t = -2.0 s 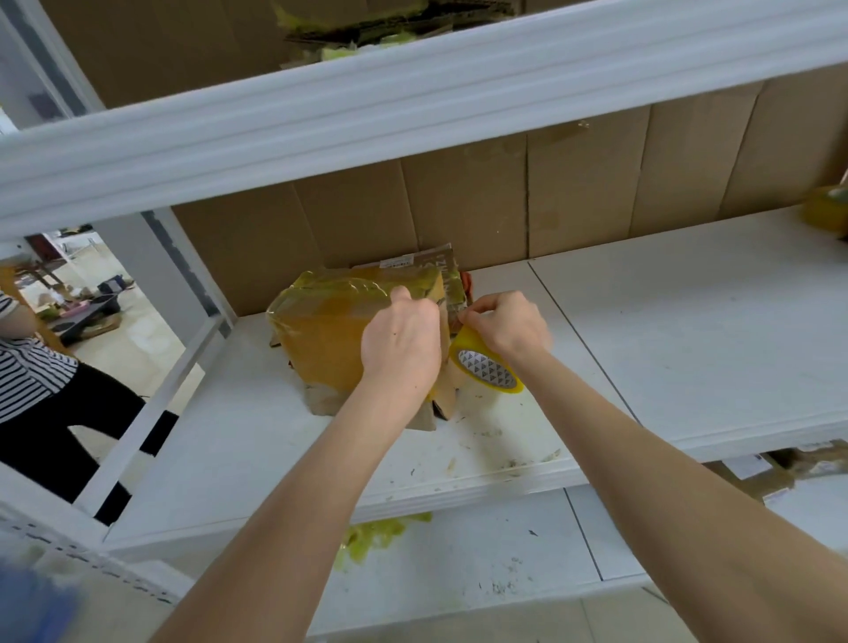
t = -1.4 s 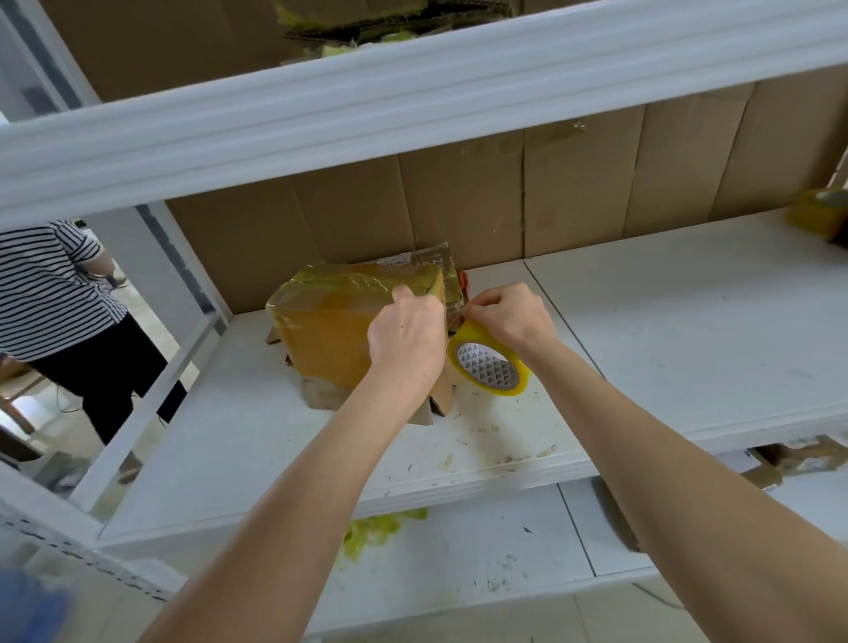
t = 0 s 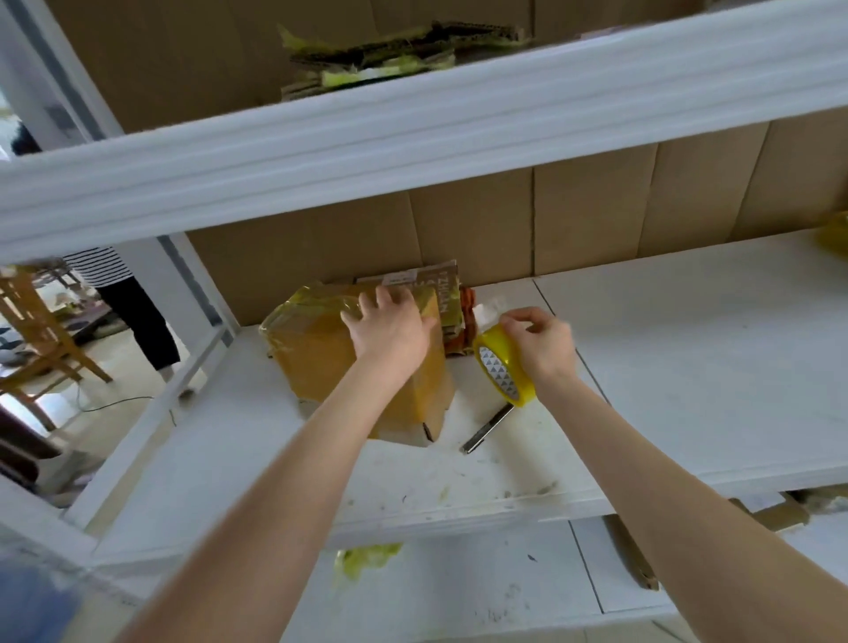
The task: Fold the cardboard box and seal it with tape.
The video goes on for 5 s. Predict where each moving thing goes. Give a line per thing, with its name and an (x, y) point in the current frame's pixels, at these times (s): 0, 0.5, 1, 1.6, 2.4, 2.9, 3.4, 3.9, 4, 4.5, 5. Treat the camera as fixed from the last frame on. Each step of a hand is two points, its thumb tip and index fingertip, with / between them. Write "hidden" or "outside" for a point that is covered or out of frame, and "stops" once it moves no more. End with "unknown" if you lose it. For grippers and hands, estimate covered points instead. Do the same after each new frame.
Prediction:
taped cardboard box: (358, 361) (381, 382) (389, 378) (382, 377) (375, 375) (375, 375) (375, 375) (375, 375) (375, 375) (375, 375) (348, 379)
yellow tape roll: (504, 366) (486, 366) (465, 370) (481, 391) (483, 396) (493, 395) (500, 375) (457, 355) (455, 356) (433, 358) (428, 365)
left hand: (432, 313)/(401, 286) (403, 360)/(419, 312) (377, 379)/(369, 324) (395, 367)/(404, 312) (450, 327)/(454, 334) (361, 329)/(367, 331) (282, 346)/(288, 346) (278, 357)/(281, 357) (283, 359)/(285, 359) (283, 350)/(296, 351) (357, 358)/(373, 327)
right hand: (504, 316)/(501, 322) (487, 311)/(485, 313) (460, 310)/(460, 314) (476, 334)/(474, 338) (464, 365)/(498, 313) (465, 380)/(501, 389) (461, 346)/(458, 328) (437, 336)/(433, 319) (436, 338)/(434, 323) (410, 341)/(414, 326) (406, 341)/(409, 326)

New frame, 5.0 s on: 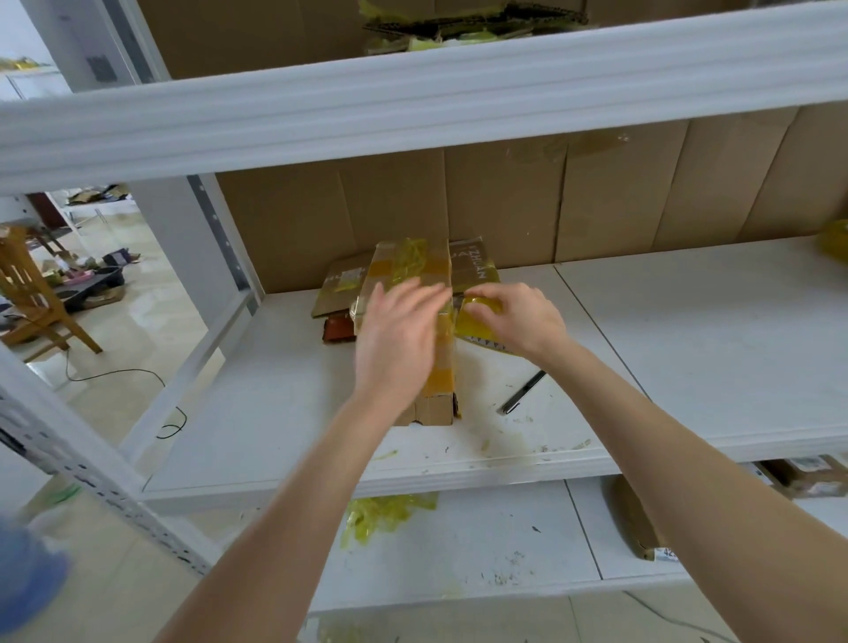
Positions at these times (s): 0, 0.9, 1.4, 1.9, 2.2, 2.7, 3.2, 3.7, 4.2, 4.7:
taped cardboard box: (411, 331) (419, 324) (455, 315) stops
yellow tape roll: (482, 325) (508, 313) (509, 309) (514, 325) (519, 351) (525, 360) (530, 363) (534, 364) (550, 372) (535, 371)
slim utility knife: (522, 392) (522, 392) (537, 379) (501, 421) (461, 369) (472, 330) hidden hidden hidden hidden
left hand: (426, 309)/(442, 282) (432, 313)/(437, 287) (517, 410)/(533, 392) (478, 426)/(485, 412) (437, 401)/(441, 393) (453, 343)/(466, 311) (451, 343)/(470, 326) (459, 355)/(474, 336) (471, 352)/(486, 330) (459, 353)/(474, 334)
right hand: (465, 300)/(464, 289) (485, 293)/(481, 285) (480, 284)/(477, 276) (482, 296)/(479, 293) (492, 302)/(493, 308) (500, 303)/(501, 313) (508, 305)/(505, 320) (516, 312)/(514, 321) (520, 315)/(522, 331) (511, 312)/(507, 324)

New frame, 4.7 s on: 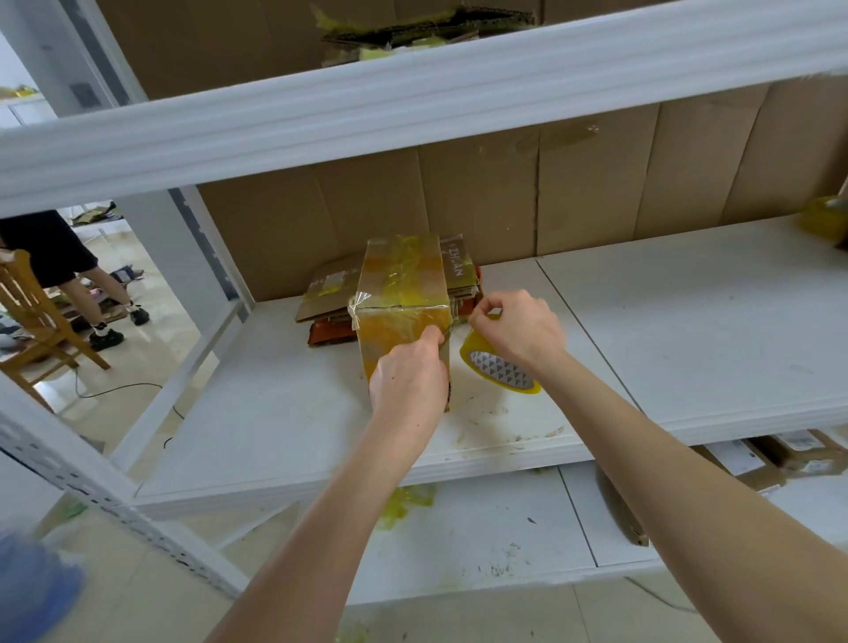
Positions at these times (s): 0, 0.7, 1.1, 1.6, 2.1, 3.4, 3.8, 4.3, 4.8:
taped cardboard box: (401, 318) (401, 318) (401, 318) (344, 320) (404, 322) (411, 325) stops
yellow tape roll: (501, 362) (519, 368) (473, 363) (409, 336) (465, 316) (560, 376) (594, 373) (568, 392) (562, 374)
slim utility knife: hidden hidden (358, 313) (287, 262) (342, 305) (299, 408) stops
left hand: (423, 348)/(438, 329) (402, 372)/(414, 355) (345, 338)/(348, 329) (280, 291)/(291, 294) (341, 304)/(350, 306) (545, 320)/(545, 324) (572, 319)/(575, 327) (541, 321)/(539, 305) (535, 333)/(534, 340)
right hand: (475, 306)/(473, 318) (498, 312)/(498, 326) (465, 313)/(468, 325) (408, 297)/(411, 299) (472, 277)/(472, 279) (545, 352)/(559, 326) (564, 349)/(588, 316) (556, 359)/(560, 337) (541, 354)/(551, 323)

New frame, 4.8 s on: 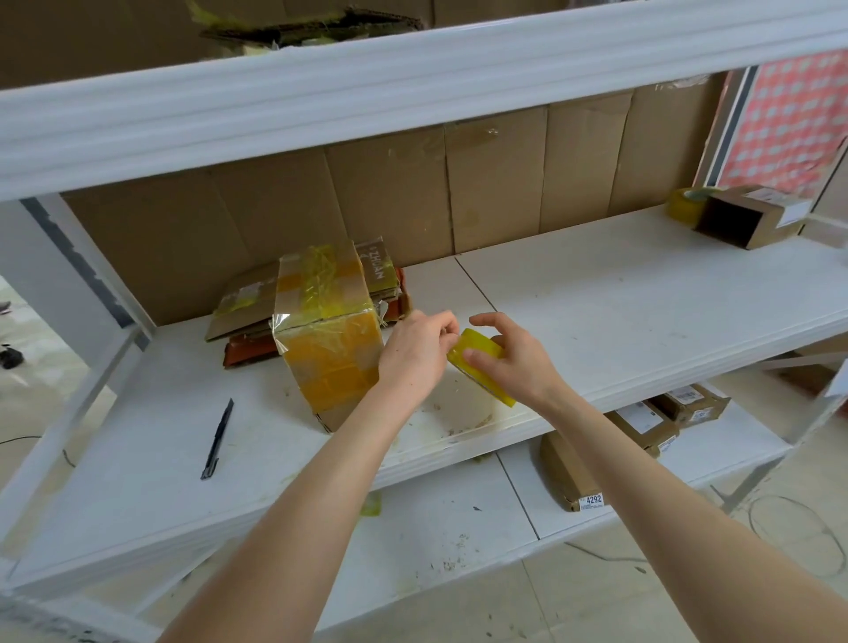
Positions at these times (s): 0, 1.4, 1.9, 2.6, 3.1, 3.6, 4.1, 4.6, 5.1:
taped cardboard box: (329, 331) (323, 331) (319, 330) (334, 336) (336, 334) (320, 337) (344, 342) (343, 337) (316, 343)
yellow tape roll: (481, 366) (443, 368) (443, 368) (443, 368) (443, 368) (443, 368) (443, 368) (446, 378) (421, 335)
left hand: (454, 329)/(455, 336) (296, 331)/(263, 298) (293, 319)/(280, 285) (269, 303)/(288, 290) (301, 328)/(317, 292) (314, 319)/(250, 304) (302, 293)/(314, 284) (362, 330)/(365, 290) (320, 335)/(330, 300)
right hand: (463, 349)/(469, 318) (336, 325)/(357, 283) (332, 322)/(336, 285) (383, 276)/(391, 263) (401, 251)/(412, 259) (375, 276)/(392, 259) (356, 328)/(367, 290) (399, 327)/(422, 323) (428, 344)/(427, 326)

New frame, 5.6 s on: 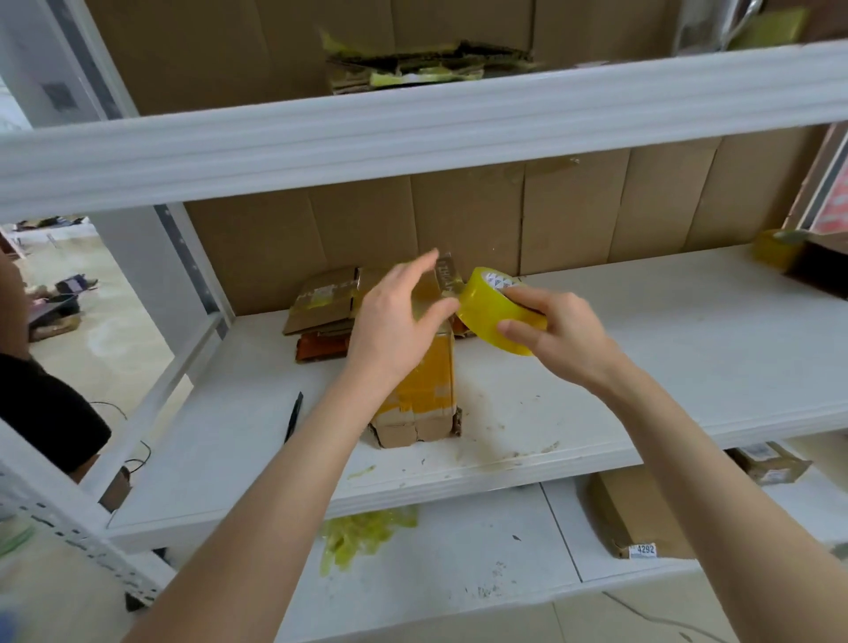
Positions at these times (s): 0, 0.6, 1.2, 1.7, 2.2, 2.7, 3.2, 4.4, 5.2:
taped cardboard box: (411, 361) (411, 361) (411, 361) (411, 361) (411, 361) (390, 345) (394, 344) stops
yellow tape roll: (501, 312) (507, 310) (520, 353) (499, 335) (472, 337) (459, 336) (481, 344) (479, 363) (489, 382)
slim utility knife: (294, 418) (294, 418) (294, 418) (294, 418) (294, 418) (294, 418) (294, 418) (293, 365) (449, 313)
left hand: (454, 298)/(437, 251) (429, 273)/(436, 284) (345, 306)/(356, 312) (318, 335)/(326, 344) (336, 337)/(346, 343) (364, 334)/(367, 304) (364, 338)/(371, 310) (283, 391)/(283, 382) (430, 328)/(423, 328)
right hand: (498, 319)/(496, 286) (510, 317)/(524, 322) (523, 335)/(514, 349) (480, 313)/(495, 322) (458, 319)/(471, 327) (440, 321)/(458, 329) (473, 332)/(476, 335) (467, 334)/(473, 340) (472, 355)/(468, 339)

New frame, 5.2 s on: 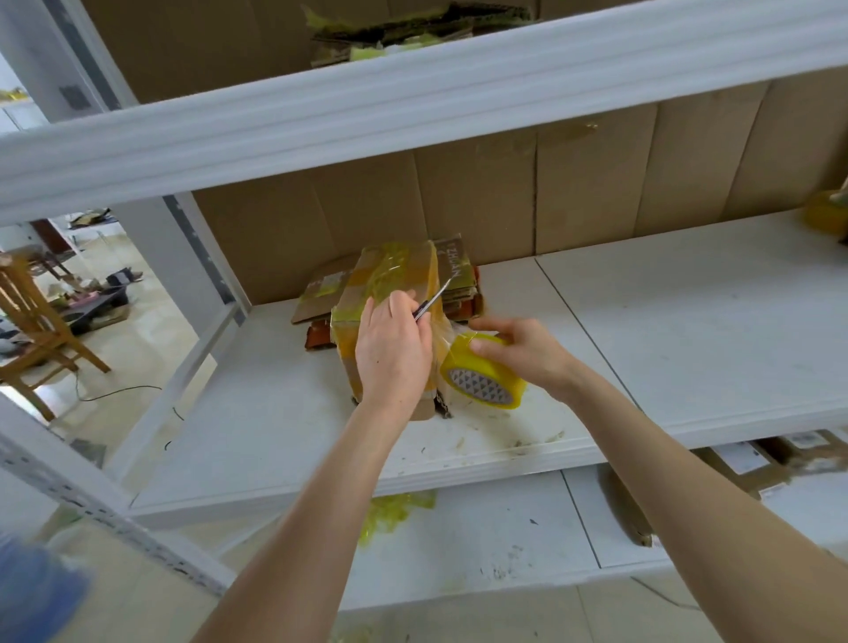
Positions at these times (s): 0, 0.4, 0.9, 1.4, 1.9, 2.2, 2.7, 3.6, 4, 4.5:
yellow tape roll: (482, 371) (491, 338) (509, 363) (505, 359) (494, 343) (512, 360) (482, 363) (501, 362) (517, 359) (549, 354)
slim utility knife: (431, 301) (430, 302) (424, 296) (444, 332) (448, 343) (451, 349) (304, 374) (295, 403) stops
left hand: (421, 316)/(413, 316) (420, 320)/(412, 318) (414, 303)/(407, 310) (418, 354)/(436, 322) (413, 359)/(428, 354) (432, 359)/(438, 340) (292, 388)/(301, 372) (453, 315)/(439, 283) (490, 307)/(478, 303) (527, 313)/(531, 310)
right hand: (466, 343)/(465, 325) (471, 315)/(477, 302) (479, 311)/(484, 321) (485, 312)/(487, 322) (487, 301)/(486, 311) (500, 304)/(505, 315) (475, 315)/(479, 322) (501, 312)/(501, 318) (512, 311)/(516, 315) (535, 341)/(548, 293)

